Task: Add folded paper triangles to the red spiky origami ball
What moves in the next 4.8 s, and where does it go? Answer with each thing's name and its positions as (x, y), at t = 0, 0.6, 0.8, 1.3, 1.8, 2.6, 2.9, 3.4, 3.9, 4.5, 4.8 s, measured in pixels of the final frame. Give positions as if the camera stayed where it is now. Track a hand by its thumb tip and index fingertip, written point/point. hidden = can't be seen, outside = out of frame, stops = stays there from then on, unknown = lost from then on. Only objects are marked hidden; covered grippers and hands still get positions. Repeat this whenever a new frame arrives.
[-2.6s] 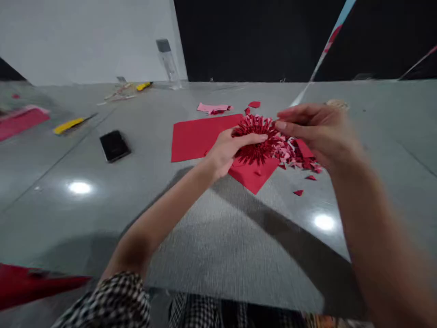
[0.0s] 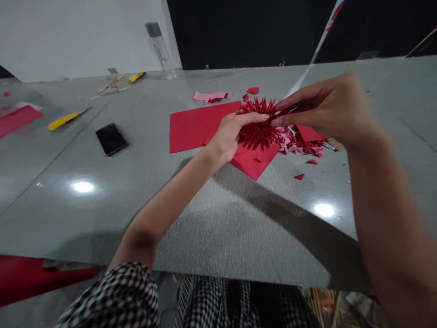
red spiky origami ball: (257, 125) (258, 121) (260, 121) (260, 120) (262, 120) (261, 119) (263, 117) (266, 119) stops
folded red paper triangle: (272, 115) (273, 108) (279, 101) (275, 105) (279, 97) (288, 90) (291, 82) (296, 90) (290, 99) (295, 98) (295, 102)
left hand: (271, 113)/(270, 116) (269, 109)/(270, 112) (272, 107)/(271, 109) (273, 105)/(271, 110) (273, 106)/(271, 110) (266, 103)/(269, 106) (264, 100)/(268, 104) (269, 102)/(270, 106) (273, 104)/(274, 107) (278, 105)/(275, 110) (279, 109)/(276, 112)
right hand: (271, 123)/(276, 110) (272, 116)/(276, 109) (279, 102)/(279, 105) (272, 114)/(280, 96) (277, 101)/(283, 96) (285, 89)/(294, 84) (296, 81)/(306, 84) (293, 92)/(299, 81) (287, 103)/(295, 90) (292, 93)/(298, 96) (297, 96)/(301, 102)

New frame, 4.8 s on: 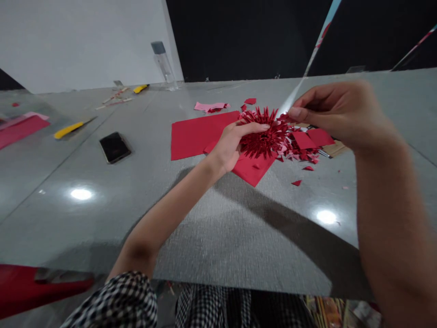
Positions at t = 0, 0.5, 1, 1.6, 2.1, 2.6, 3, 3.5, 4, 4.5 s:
red spiky origami ball: (262, 134) (262, 135) (261, 131) (261, 131) (259, 131) (261, 132) (257, 137) (255, 139) (253, 140) (253, 143)
folded red paper triangle: (296, 183) (296, 183) (296, 183) (296, 183) (296, 183) (297, 183) (297, 173) (297, 126) (283, 123) (281, 126)
left hand: (272, 123)/(270, 125) (274, 123)/(272, 124) (278, 125)/(272, 122) (279, 125)/(273, 120) (275, 121)/(270, 119) (266, 114)/(265, 119) (268, 125)/(263, 121) (275, 135)/(267, 131) (272, 137)/(266, 132) (273, 139)/(267, 134)
right hand: (286, 114)/(291, 117) (276, 125)/(280, 124) (280, 106)/(282, 117) (277, 117)/(281, 111) (292, 102)/(291, 104) (292, 191)/(300, 180) (292, 178)/(296, 177) (297, 129)/(295, 123) (279, 117)/(285, 119) (274, 118)/(281, 125)

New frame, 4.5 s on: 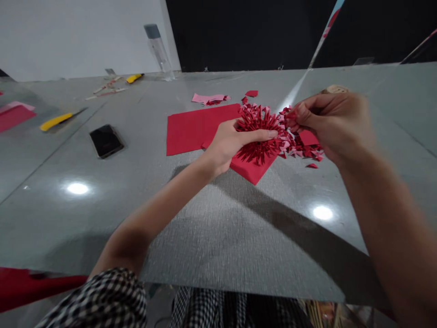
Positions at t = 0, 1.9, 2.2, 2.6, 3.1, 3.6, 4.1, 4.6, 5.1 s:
red spiky origami ball: (257, 137) (239, 152) (240, 154) (247, 150) (262, 133) (252, 132) stops
folded red paper triangle: (292, 116) (295, 192) stops
folded red paper triangle: hidden (274, 143) (273, 143) (284, 122) (296, 98) (290, 106) (279, 109) (280, 113) (280, 114)
left hand: (280, 132)/(272, 126) (239, 127)/(241, 133) (240, 126)/(241, 137) (256, 130)/(253, 133) (278, 121)/(275, 118) (270, 120)/(269, 122) (268, 120)/(265, 124) (268, 124)/(267, 124) (269, 127)/(266, 126)
right hand: (282, 107)/(289, 116) (276, 145)/(272, 147) (275, 143)/(280, 144) (274, 127)/(286, 124) (289, 100)/(297, 93) (284, 105)/(292, 102) (277, 113)/(278, 99) (275, 106)/(272, 107) (276, 108)/(274, 115)

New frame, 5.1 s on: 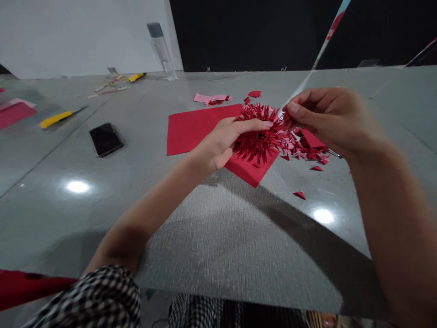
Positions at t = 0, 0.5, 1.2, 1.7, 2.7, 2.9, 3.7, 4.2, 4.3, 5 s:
folded red paper triangle: (287, 112) (285, 114) (291, 111) (293, 107) (308, 104) (308, 106) (312, 100) (294, 117) (294, 117) (290, 117)
left hand: (276, 125)/(272, 125) (277, 127)/(274, 126) (274, 127)/(275, 128) (275, 127)/(273, 127) (274, 128)/(273, 128) (273, 127)/(273, 128) (277, 125)/(274, 127) (290, 125)/(275, 119) (291, 124)/(274, 118) (286, 125)/(279, 123)
right hand: (283, 105)/(281, 113) (283, 108)/(284, 103) (284, 108)/(292, 110) (283, 115)/(287, 107) (297, 110)/(307, 94) (301, 115)/(305, 97) (305, 100)/(309, 102) (293, 109)/(288, 115) (292, 111)/(287, 115) (286, 116)/(287, 117)

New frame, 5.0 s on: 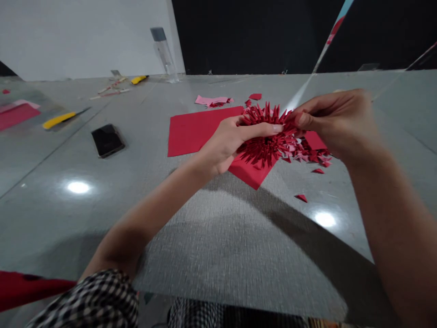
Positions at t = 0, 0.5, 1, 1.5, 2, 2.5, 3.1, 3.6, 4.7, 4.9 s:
folded red paper triangle: (292, 120) (289, 119) (287, 120) (288, 121) (284, 126) stops
left hand: (288, 128)/(281, 126) (280, 132)/(276, 128) (283, 134)/(276, 130) (285, 135)/(276, 130) (285, 137)/(273, 131) (282, 140)/(270, 130) (284, 140)/(269, 131) (284, 140)/(271, 133) (282, 140)/(270, 130) (281, 141)/(268, 130)
right hand: (287, 119)/(288, 119) (286, 117)/(287, 121) (283, 117)/(287, 122) (285, 121)/(286, 121) (280, 127)/(284, 127) (274, 126)/(284, 129) stops

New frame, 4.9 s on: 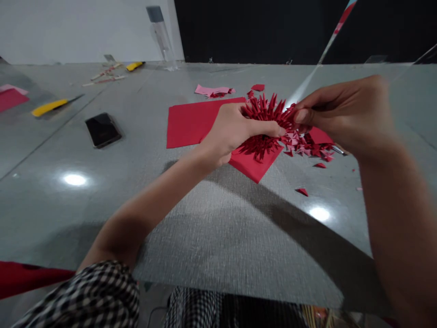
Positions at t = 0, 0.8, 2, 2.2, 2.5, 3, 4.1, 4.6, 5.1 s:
folded red paper triangle: (291, 114) (287, 113) (288, 113) (289, 108) (294, 106) (294, 106) (296, 102) (302, 99) (298, 105)
left hand: (290, 130)/(277, 119) (290, 125)/(278, 118) (288, 126)/(278, 119) (292, 123)/(278, 115) (298, 120)/(287, 114) (299, 121)/(288, 114) (291, 120)/(277, 113) (294, 119)/(280, 113) (294, 118)/(279, 113)
right hand: (282, 116)/(292, 117) (276, 111)/(286, 117) (279, 113)/(286, 108) (285, 107)/(287, 100) (295, 107)/(294, 100) (294, 111)/(300, 97) (292, 107)/(305, 89) (298, 102)/(303, 87) (293, 112)/(306, 100)

